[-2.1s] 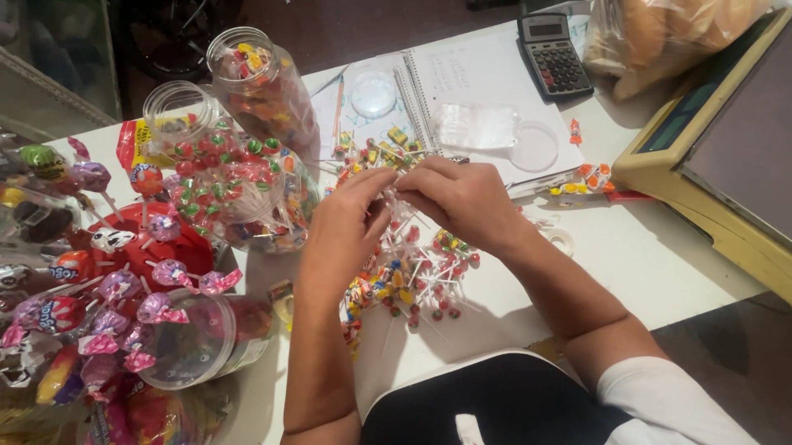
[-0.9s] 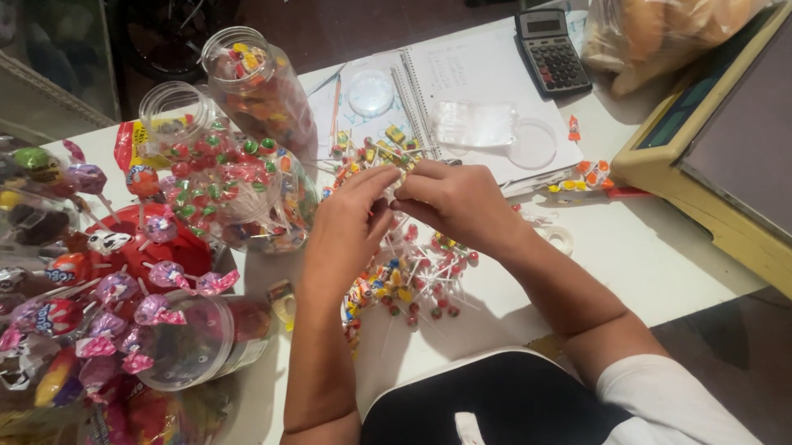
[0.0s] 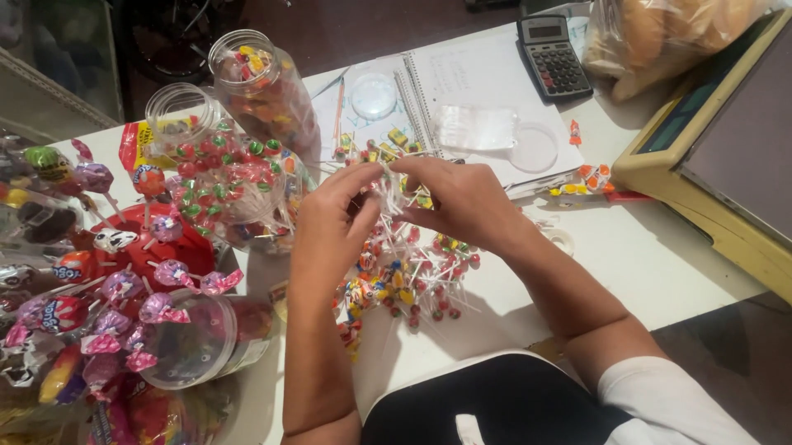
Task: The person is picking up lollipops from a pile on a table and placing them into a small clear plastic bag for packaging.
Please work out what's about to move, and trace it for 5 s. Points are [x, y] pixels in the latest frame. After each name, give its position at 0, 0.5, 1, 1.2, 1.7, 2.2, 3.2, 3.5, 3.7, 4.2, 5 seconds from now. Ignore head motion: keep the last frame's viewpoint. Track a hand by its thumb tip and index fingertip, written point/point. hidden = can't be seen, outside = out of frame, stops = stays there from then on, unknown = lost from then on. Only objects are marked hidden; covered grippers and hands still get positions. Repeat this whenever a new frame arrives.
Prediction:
small clear bag of lollipops: [385, 203] [392, 204] [390, 204] [399, 204] [393, 197] [400, 206] [415, 205] [414, 211] [407, 216] [410, 160] [360, 173]
left hand: [370, 194]/[384, 168] [389, 196]/[402, 180] [413, 202]/[410, 177] [397, 191]/[408, 170] [403, 190]/[395, 155] [398, 185]/[402, 182] [408, 177]/[410, 179] [415, 181]/[411, 181] [415, 187]/[403, 186] [437, 208]/[400, 139] [372, 182]/[419, 198]
right hand: [404, 208]/[387, 164] [398, 215]/[386, 162] [395, 206]/[400, 174] [404, 197]/[401, 183] [405, 195]/[406, 187] [414, 197]/[403, 185] [425, 175]/[411, 146] [423, 179]/[414, 160] [420, 191]/[411, 174] [464, 129]/[460, 121] [401, 219]/[400, 206]

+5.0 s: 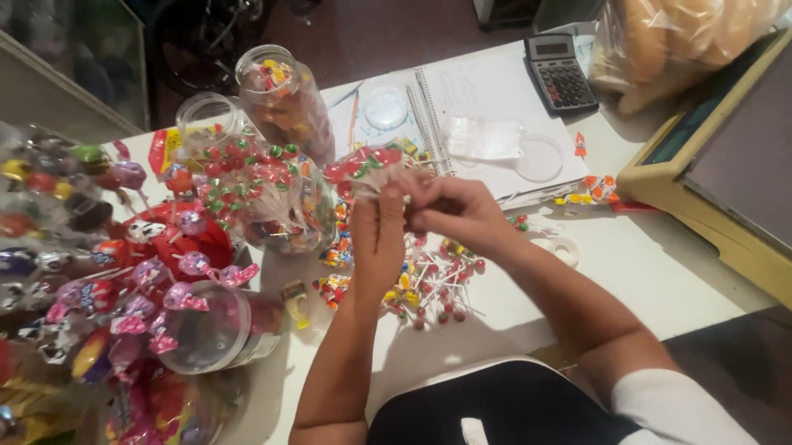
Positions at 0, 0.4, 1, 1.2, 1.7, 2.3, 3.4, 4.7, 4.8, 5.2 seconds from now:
small clear bag of lollipops: [371, 172] [432, 199] [443, 203] [424, 202] [436, 156] [400, 163] [366, 162] [350, 161] stops
roll of clear tape: [561, 253] [561, 253] [561, 253] [564, 253] [542, 185] [437, 151] [411, 161] [428, 157] stops
left hand: [382, 179]/[425, 197] [437, 222]/[441, 252] [454, 227]/[458, 243] [432, 221]/[448, 247] [448, 175]/[467, 184] [436, 165]/[423, 151] [424, 174]/[408, 164] [417, 160]/[410, 162] stops
right hand: [408, 219]/[408, 207] [536, 187]/[538, 172] [559, 253]/[559, 235] [562, 269]/[563, 244] [531, 204]/[539, 187] [450, 167]/[436, 155] [423, 177]/[422, 140] [439, 174]/[457, 130] [443, 171]/[467, 130] [447, 179]/[468, 143]

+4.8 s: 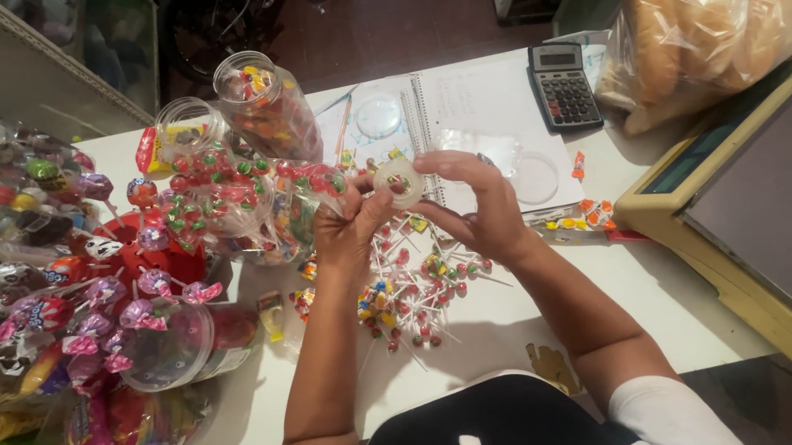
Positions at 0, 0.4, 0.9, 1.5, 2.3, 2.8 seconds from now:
small clear bag of lollipops: [317, 185] [318, 183] [331, 183] [332, 184] [344, 184] [339, 186]
roll of clear tape: [400, 184] [402, 187] [409, 196] [412, 195] [415, 205] [412, 203]
left hand: [385, 187]/[382, 182] [388, 190]/[383, 185] [404, 198]/[378, 220] [404, 200]/[393, 202] [410, 210]/[371, 228] [401, 212]/[366, 233]
right hand: [410, 204]/[432, 166] [417, 210]/[436, 178] [417, 222]/[432, 196] [420, 217]/[434, 197] [426, 225]/[439, 197] [426, 231]/[442, 201]

